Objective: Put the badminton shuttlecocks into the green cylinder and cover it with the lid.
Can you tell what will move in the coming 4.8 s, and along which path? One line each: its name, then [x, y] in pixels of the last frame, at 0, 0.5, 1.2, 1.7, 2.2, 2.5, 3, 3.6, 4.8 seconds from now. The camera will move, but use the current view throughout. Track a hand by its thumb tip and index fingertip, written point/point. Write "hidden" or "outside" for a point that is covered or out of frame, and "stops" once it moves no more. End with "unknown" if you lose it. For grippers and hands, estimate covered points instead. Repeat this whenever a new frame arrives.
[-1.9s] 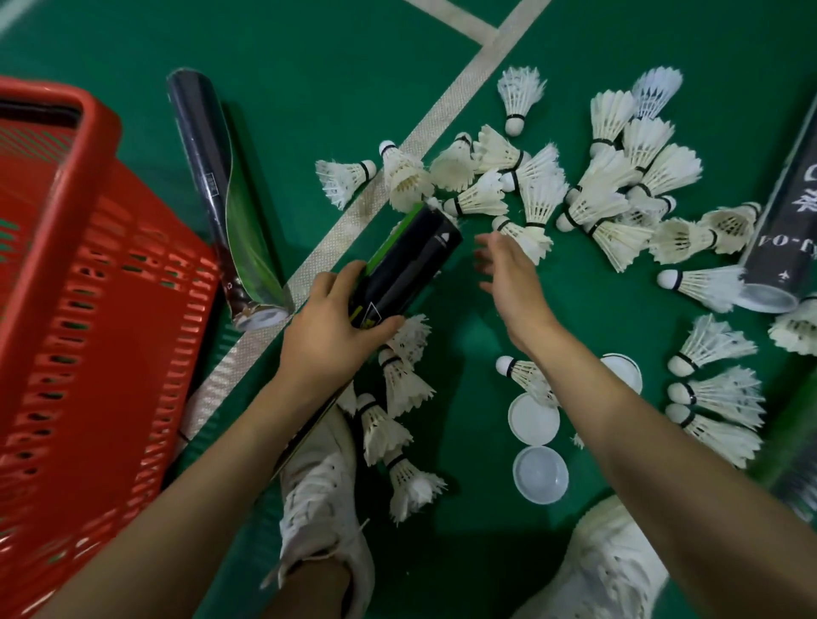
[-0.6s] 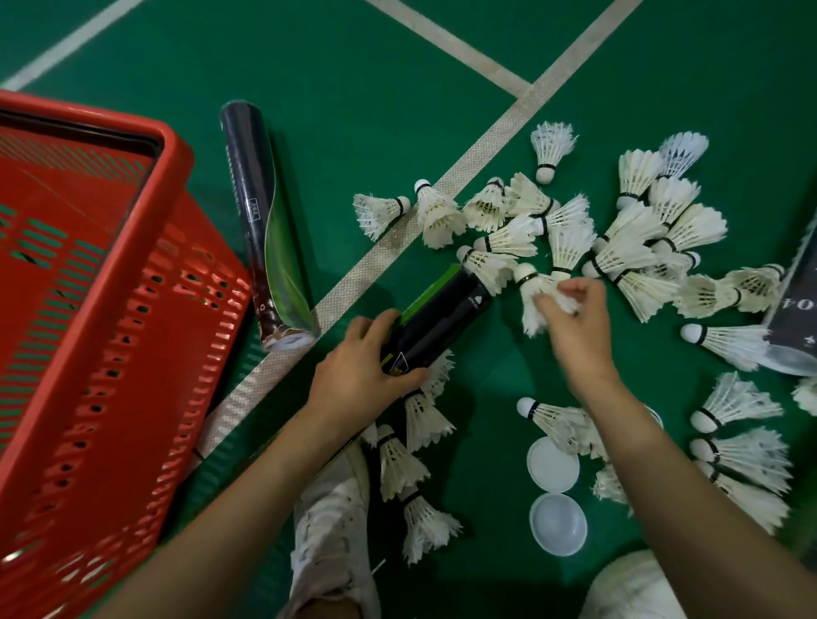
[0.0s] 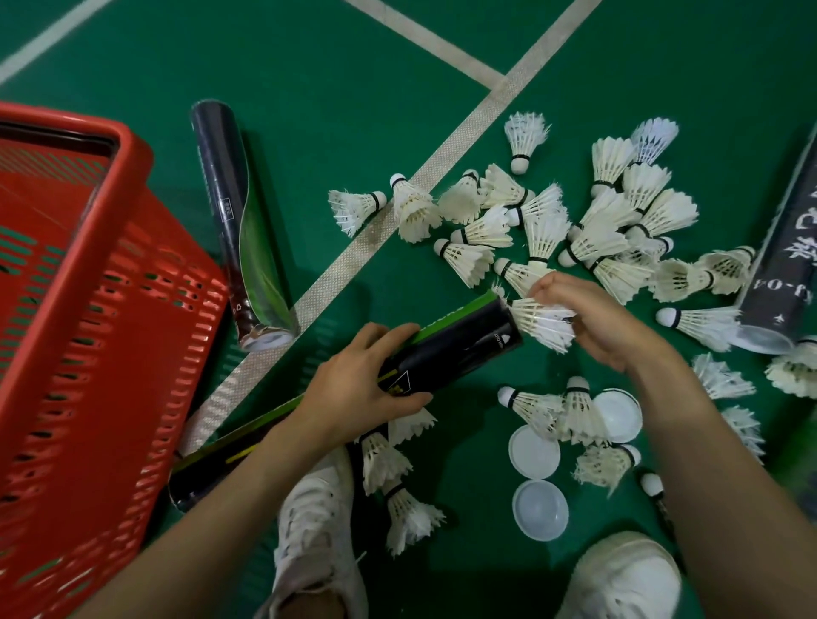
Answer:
green and black Hangyu tube: [347, 398] [340, 400] [371, 395] [355, 396] [352, 398] [367, 395] [372, 394] [374, 389] [468, 322]
white feather shuttlecock: [543, 322] [560, 344] hidden hidden hidden hidden hidden hidden hidden
white feather shuttlecock: [523, 274] [523, 274] [523, 274] [525, 280] [536, 293] [534, 287] hidden hidden hidden
left hand: [431, 393]/[416, 318] [420, 403]/[416, 331] [452, 400]/[444, 324] [442, 372]/[423, 304] [436, 381]/[420, 312] [451, 383]/[436, 313] [461, 382]/[446, 311] [465, 379]/[453, 307] [504, 352]/[475, 281]
right hand: [535, 302]/[525, 301] [546, 321]/[541, 323] [523, 260]/[476, 277] [542, 290]/[536, 284] [542, 287]/[544, 265] [537, 291]/[527, 262] [541, 298]/[522, 277] [538, 289]/[520, 280] [548, 273]/[615, 264]

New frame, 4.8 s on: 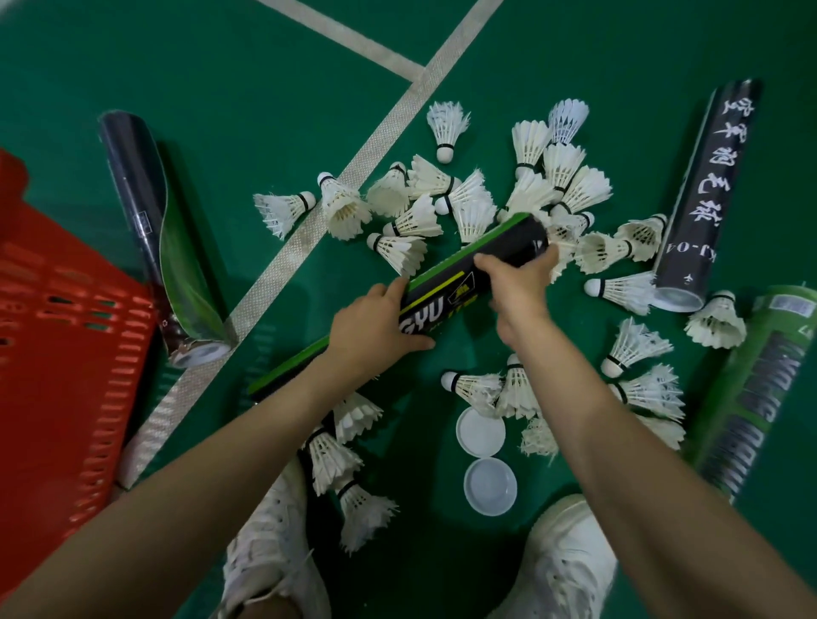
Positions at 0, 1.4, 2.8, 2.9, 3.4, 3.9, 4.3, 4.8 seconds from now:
green and black Hangyu tube: [402, 313] [434, 220] [431, 220] [433, 222] [444, 224] [396, 239] [362, 237] [360, 238]
white plastic lid: [135, 510] [135, 510] [135, 510] [135, 510] [135, 510] [135, 510] [135, 510] [185, 442]
left hand: [437, 338]/[404, 272] [453, 294]/[437, 277] [458, 286]/[440, 270] [462, 290]/[443, 271] [467, 293]/[438, 276] [297, 346]/[304, 331] [209, 519]/[187, 471] [231, 435]/[192, 405]
right hand: [472, 256]/[537, 242] [465, 326]/[462, 328] [548, 375]/[545, 348] [552, 382]/[554, 351] [547, 348]/[549, 340] [371, 317]/[370, 310] [331, 308]/[332, 307] [332, 316]/[338, 311]

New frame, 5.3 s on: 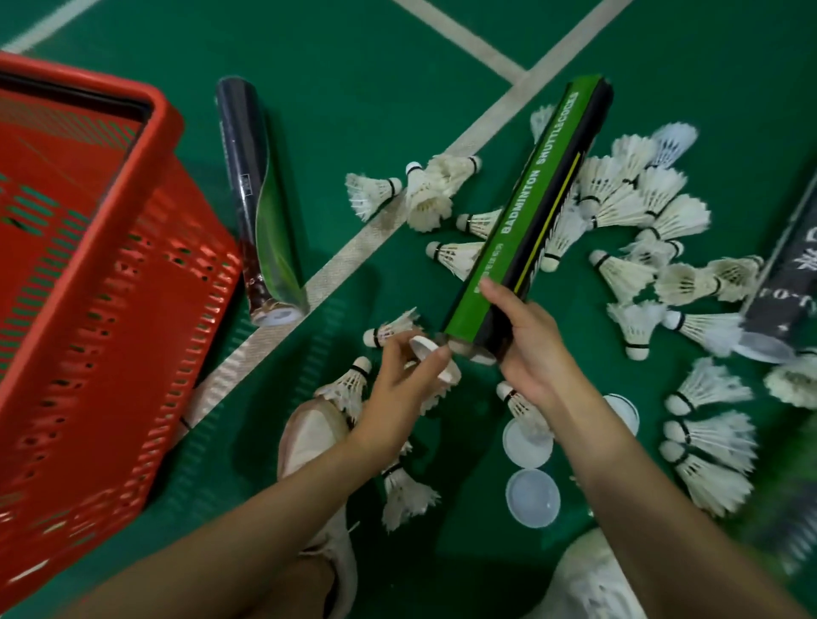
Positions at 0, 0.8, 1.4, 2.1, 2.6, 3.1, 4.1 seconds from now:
green and black Hangyu tube: [530, 219] [585, 217] [570, 243] [569, 242] [564, 249] [570, 248] [563, 251]
white plastic lid: [435, 360] [486, 344] [456, 386] [464, 347] [464, 350] [456, 352] [438, 336]
left hand: [446, 352]/[432, 341] [487, 339]/[496, 328] [467, 376]/[475, 349] [499, 349]/[493, 339] [485, 338]/[484, 348] [485, 326]/[487, 351] [492, 298]/[445, 306]
right hand: [475, 286]/[471, 284] [502, 277]/[504, 277] [501, 284]/[497, 291] [514, 281]/[499, 282] [505, 291]/[493, 296] [500, 288]/[493, 292] [475, 300]/[478, 316]

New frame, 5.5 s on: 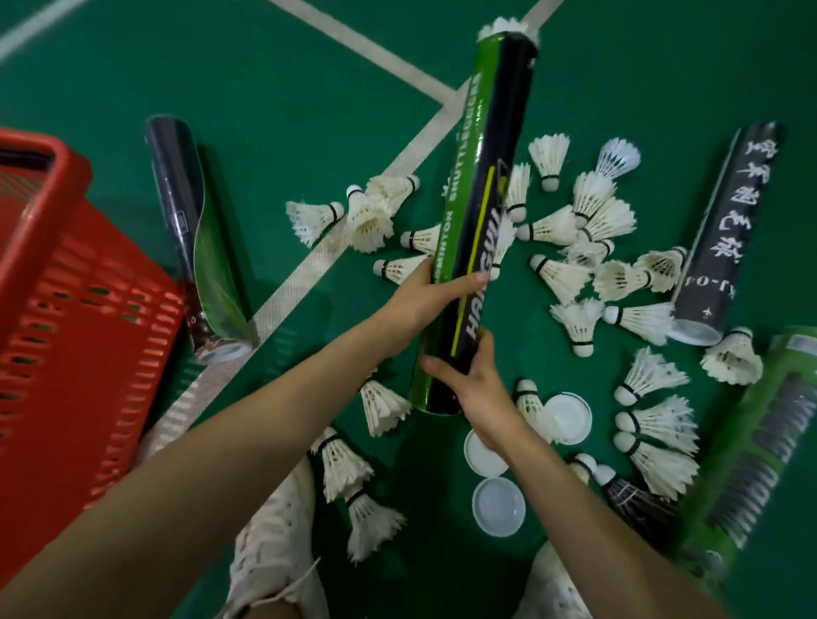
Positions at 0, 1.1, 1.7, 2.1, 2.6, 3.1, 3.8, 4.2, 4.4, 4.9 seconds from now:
green and black Hangyu tube: [475, 223] [588, 308] [541, 407] [540, 340] [525, 282] [498, 283] [540, 354] [537, 401] [515, 372] [494, 348]
white feather shuttlecock: [506, 29] [565, 150] [548, 162] [666, 207] [523, 292] stops
white plastic lid: [567, 419] [567, 419] [567, 419] [567, 419] [567, 419] [554, 438] [616, 91] [558, 164] [550, 156] [547, 151]
left hand: [485, 283]/[469, 272] [557, 261]/[567, 98] [600, 314]/[595, 118] [566, 284]/[543, 88] [521, 329]/[505, 256] [508, 335]/[482, 250] [566, 293]/[519, 123] [550, 151]/[577, 142] [531, 141]/[540, 137] [522, 145]/[530, 122]
right hand: [423, 353]/[456, 321] [561, 233]/outside [648, 24]/[691, 37] [725, 240]/[726, 200] [586, 381]/[588, 362] [587, 429]/[586, 415] [710, 15]/outside [617, 103]/[555, 87] [584, 94]/[533, 88] [536, 125]/[530, 94]

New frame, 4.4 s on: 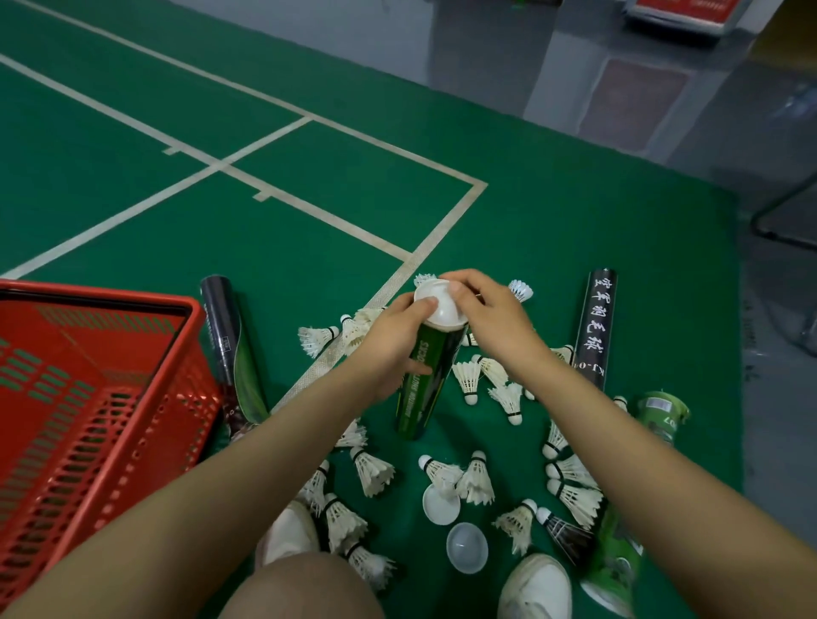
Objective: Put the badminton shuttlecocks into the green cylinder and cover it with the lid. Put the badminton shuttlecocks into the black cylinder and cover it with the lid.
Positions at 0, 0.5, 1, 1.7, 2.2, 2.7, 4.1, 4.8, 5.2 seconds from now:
green and black Hangyu tube: [429, 366] [424, 362] [422, 359] [335, 377] [231, 493] [237, 523] stops
black tube with peeling green label: [232, 357] [232, 357] [232, 357] [232, 357] [232, 357] [235, 353] [463, 322] [458, 344] [410, 354]
left hand: [435, 299]/[441, 296] [433, 300]/[438, 290] [450, 344]/[428, 299] [411, 332]/[380, 309] [288, 457]/[248, 424] [272, 430]/[232, 423] [413, 430]/[401, 389] [476, 364]/[466, 293] [462, 366]/[452, 293]
right hand: [451, 284]/[435, 281] [438, 293]/[436, 281] [447, 281]/[439, 278] [424, 257]/[419, 267] [336, 430]/[333, 395] [343, 438]/[342, 422] [443, 306]/[466, 303] [453, 344]/[477, 285] [457, 360]/[464, 335]

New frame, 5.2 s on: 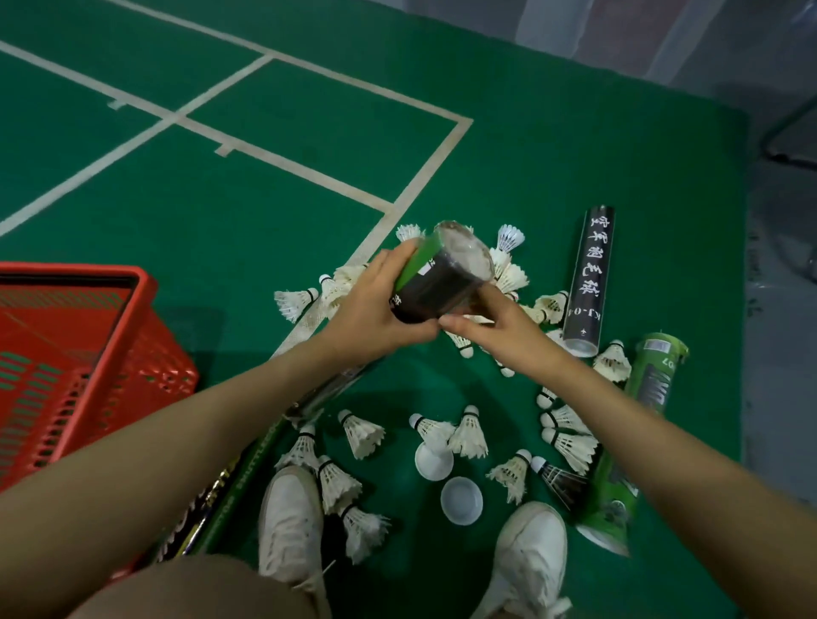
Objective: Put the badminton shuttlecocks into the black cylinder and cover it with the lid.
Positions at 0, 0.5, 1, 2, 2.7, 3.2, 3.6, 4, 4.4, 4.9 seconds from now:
black tube with peeling green label: [389, 313] [387, 352] [362, 403] [265, 432] [207, 478] [251, 458] [348, 418] [393, 416] [397, 412] [385, 421]
white feather shuttlecock: [468, 434] [468, 434] [473, 371] hidden hidden hidden hidden hidden hidden hidden
frayed white shuttlecock: hidden hidden hidden hidden [295, 451] [372, 380] [447, 349] [486, 353] [492, 362] hidden
left hand: [441, 322]/[427, 239] [451, 332]/[444, 272] [427, 384]/[412, 331] [322, 399]/[288, 352] [270, 411]/[238, 377] [315, 409]/[282, 362] [410, 404]/[394, 344] [452, 409]/[441, 348] [461, 418]/[456, 354] [444, 409]/[428, 351]
right hand: [435, 316]/[443, 288] [452, 390]/[461, 375] [468, 359]/[478, 351] [357, 386]/[360, 383] [291, 420]/[279, 420] [375, 364]/[368, 362] [456, 343]/[448, 327] [481, 348]/[474, 336] [494, 352]/[479, 333] [467, 334]/[443, 327]

